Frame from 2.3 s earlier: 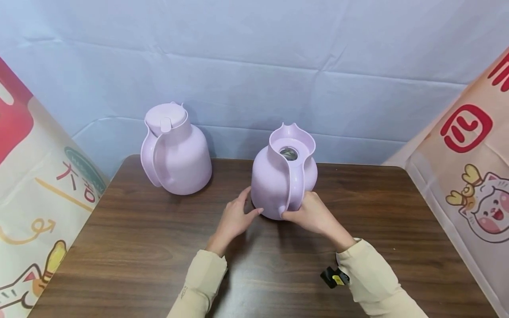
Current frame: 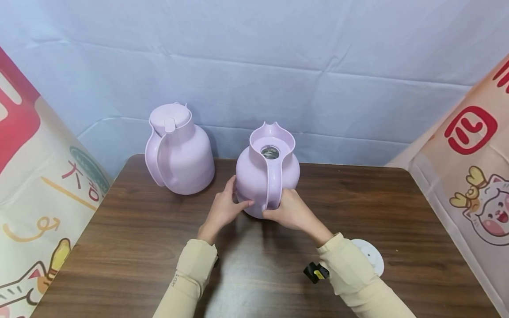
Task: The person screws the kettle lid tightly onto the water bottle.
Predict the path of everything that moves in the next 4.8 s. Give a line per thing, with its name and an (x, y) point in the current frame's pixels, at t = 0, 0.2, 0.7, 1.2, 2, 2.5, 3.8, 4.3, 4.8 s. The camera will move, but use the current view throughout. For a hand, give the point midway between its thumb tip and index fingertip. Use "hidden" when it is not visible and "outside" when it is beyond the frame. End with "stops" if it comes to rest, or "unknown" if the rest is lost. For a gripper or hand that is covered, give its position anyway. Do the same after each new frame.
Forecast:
left hand: (250, 188) (249, 189) (252, 203) (265, 209) (274, 212) stops
right hand: (272, 206) (272, 206) (271, 208) (279, 216) (300, 216) (328, 221) unknown

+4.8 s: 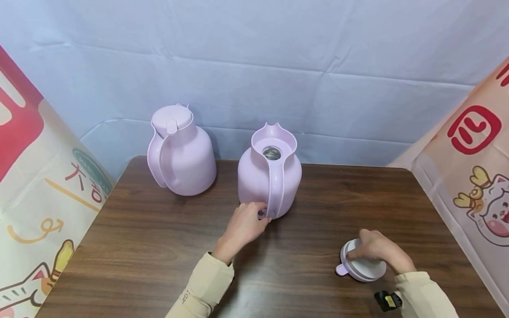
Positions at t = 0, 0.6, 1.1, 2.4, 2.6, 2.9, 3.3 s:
lilac and white kettle lid: (363, 261) (359, 251) (351, 237) (331, 186) (332, 178) (329, 161) (315, 144)
right hand: (360, 250) (360, 240) (355, 228) (340, 180) (340, 172) (340, 156) (325, 138)

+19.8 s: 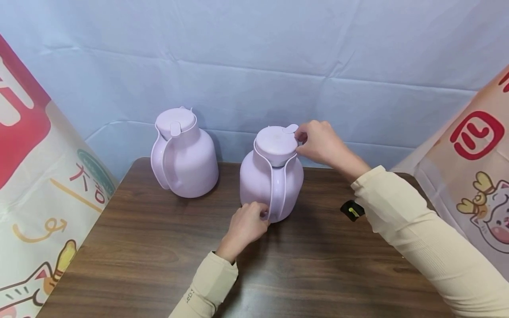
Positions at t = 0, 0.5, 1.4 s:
right hand: (304, 144) (302, 144) (313, 137)

